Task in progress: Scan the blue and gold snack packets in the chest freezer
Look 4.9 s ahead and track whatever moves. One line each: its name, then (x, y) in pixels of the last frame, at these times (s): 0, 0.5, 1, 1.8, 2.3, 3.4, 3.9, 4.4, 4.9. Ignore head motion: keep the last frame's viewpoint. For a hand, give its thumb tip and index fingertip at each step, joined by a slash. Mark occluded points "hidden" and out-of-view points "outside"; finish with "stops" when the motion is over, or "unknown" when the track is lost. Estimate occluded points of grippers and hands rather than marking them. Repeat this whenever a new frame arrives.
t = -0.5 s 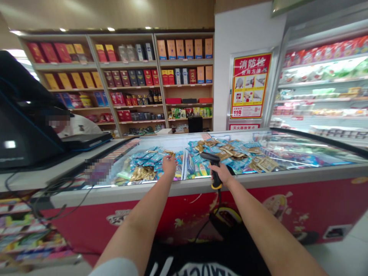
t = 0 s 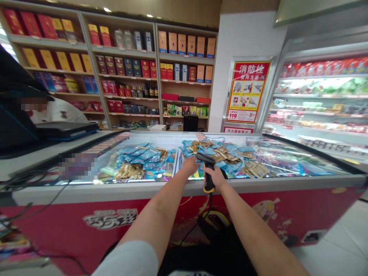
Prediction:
left hand: (199, 164)/(196, 159) (187, 164)/(186, 157) (187, 160)/(184, 157) (181, 165)/(181, 155) (182, 165)/(178, 158) unknown

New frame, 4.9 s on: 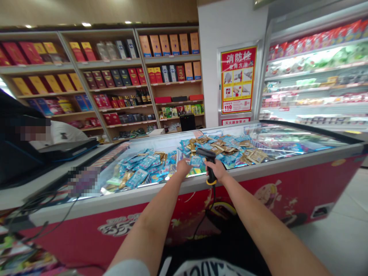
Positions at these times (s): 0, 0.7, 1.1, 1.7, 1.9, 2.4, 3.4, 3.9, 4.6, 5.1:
black and yellow barcode scanner: (209, 162) (209, 162) (207, 164) (201, 167) (201, 167) (201, 168) (202, 166) (214, 160) (220, 161) (221, 160)
blue snack packet: (193, 161) (186, 158) (180, 160) (174, 159) (168, 159) (169, 159) (167, 160) (147, 159) hidden hidden
left hand: (192, 166)/(189, 161) (185, 165)/(179, 154) (176, 159)/(174, 157) (168, 162)/(166, 159) (164, 163)/(161, 162) (164, 163)/(161, 161) (162, 163)/(159, 162) (152, 158)/(151, 159) (189, 168)/(191, 167) (195, 159)/(195, 154)
right hand: (204, 162)/(206, 166) (204, 163)/(206, 166) (202, 164)/(204, 166) (197, 169)/(199, 170) (197, 170)/(198, 170) (196, 171)/(198, 172) (197, 170)/(198, 171) (209, 160)/(210, 164) (213, 161)/(216, 165) (216, 160)/(218, 163)

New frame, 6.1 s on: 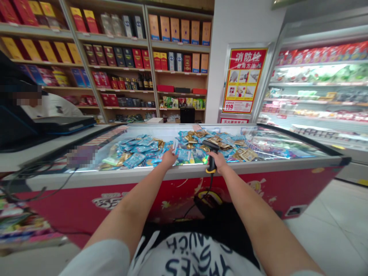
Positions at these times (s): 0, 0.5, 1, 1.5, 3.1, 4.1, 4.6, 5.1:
black and yellow barcode scanner: (212, 153) (199, 157) (199, 158) (199, 158) (199, 158) (225, 153) (247, 152) (243, 153)
blue snack packet: (182, 154) (176, 151) (176, 152) (176, 152) (134, 143) hidden hidden hidden
left hand: (178, 156)/(175, 151) (171, 154)/(169, 152) (171, 154)/(169, 152) (171, 154)/(169, 152) (149, 150)/(145, 150) (187, 147)/(186, 143) (227, 156)/(225, 147) (202, 154)/(207, 149)
right hand: (207, 153)/(208, 156) (194, 158)/(196, 161) (195, 159)/(196, 161) (195, 160)/(196, 161) (194, 159)/(196, 160) (221, 154)/(222, 158) (242, 150)/(242, 153) (239, 152)/(240, 155)

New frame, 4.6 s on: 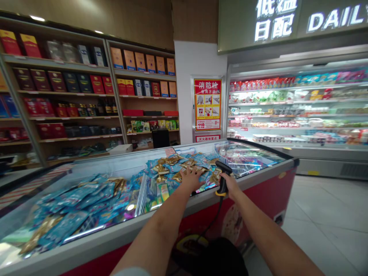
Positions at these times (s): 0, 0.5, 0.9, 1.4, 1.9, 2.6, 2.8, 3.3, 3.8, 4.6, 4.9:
black and yellow barcode scanner: (224, 175) (221, 176) (214, 177) (215, 178) (216, 177) (208, 179) (192, 185) (182, 188) (170, 197) stops
gold snack packet: hidden hidden hidden hidden hidden hidden hidden (152, 189) (148, 194) (139, 186) (144, 187)
left hand: (205, 183)/(202, 171) (177, 187)/(183, 179) (183, 184)/(181, 175) (203, 179)/(207, 174) (195, 174)/(204, 170) (158, 197)/(175, 187) (141, 200)/(149, 183) (148, 193)/(145, 185) (141, 200)/(136, 196) (129, 199)/(130, 196) (132, 199)/(135, 195)
right hand: (219, 173)/(220, 177) (216, 176)/(218, 179) (210, 175)/(211, 179) (210, 177)/(211, 181) (211, 177)/(212, 180) (203, 179)/(205, 183) (187, 187)/(188, 190) (177, 191)/(178, 195) (164, 201)/(166, 205) (165, 205)/(167, 208) (165, 205)/(167, 208)

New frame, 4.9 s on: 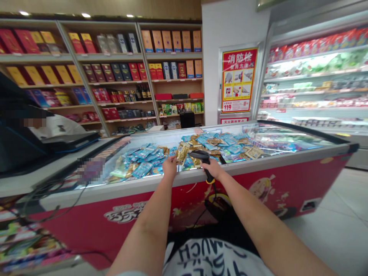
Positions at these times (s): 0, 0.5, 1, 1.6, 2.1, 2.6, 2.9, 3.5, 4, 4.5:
gold snack packet: (182, 153) (185, 155) (185, 154) (169, 151) (157, 150) hidden hidden hidden hidden hidden
blue snack packet: hidden hidden hidden hidden (184, 160) (184, 160) (184, 159) (178, 154) (180, 152) (183, 154)
left hand: (175, 159)/(177, 157) (177, 159)/(178, 158) (178, 159)/(179, 158) (167, 158)/(165, 156) (155, 152)/(153, 151) unknown

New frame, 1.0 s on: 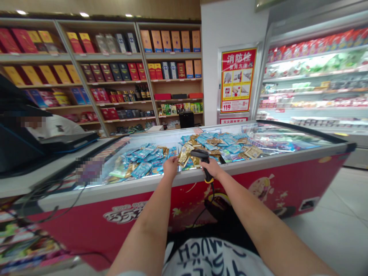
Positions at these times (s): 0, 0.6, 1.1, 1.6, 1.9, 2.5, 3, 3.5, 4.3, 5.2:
black and yellow barcode scanner: (204, 162) (204, 162) (204, 161) (203, 161) (203, 161) (204, 160) (206, 158) (202, 158) (200, 161) (215, 152)
gold snack packet: (185, 154) (168, 151) (156, 150) hidden hidden hidden hidden hidden hidden hidden
blue snack packet: hidden hidden (184, 159) (184, 159) (184, 159) (178, 154) (179, 152) (182, 154) (181, 155) (174, 151)
left hand: (177, 159)/(179, 158) (167, 158)/(164, 156) (154, 152)/(153, 151) unknown
right hand: (201, 164)/(201, 166) (200, 164)/(202, 168) (200, 165)/(201, 167) (200, 164)/(201, 167) (200, 164)/(201, 166) (201, 164)/(201, 165) (202, 159)/(203, 163) (197, 161)/(199, 165) (196, 165)/(198, 168) (211, 152)/(213, 156)

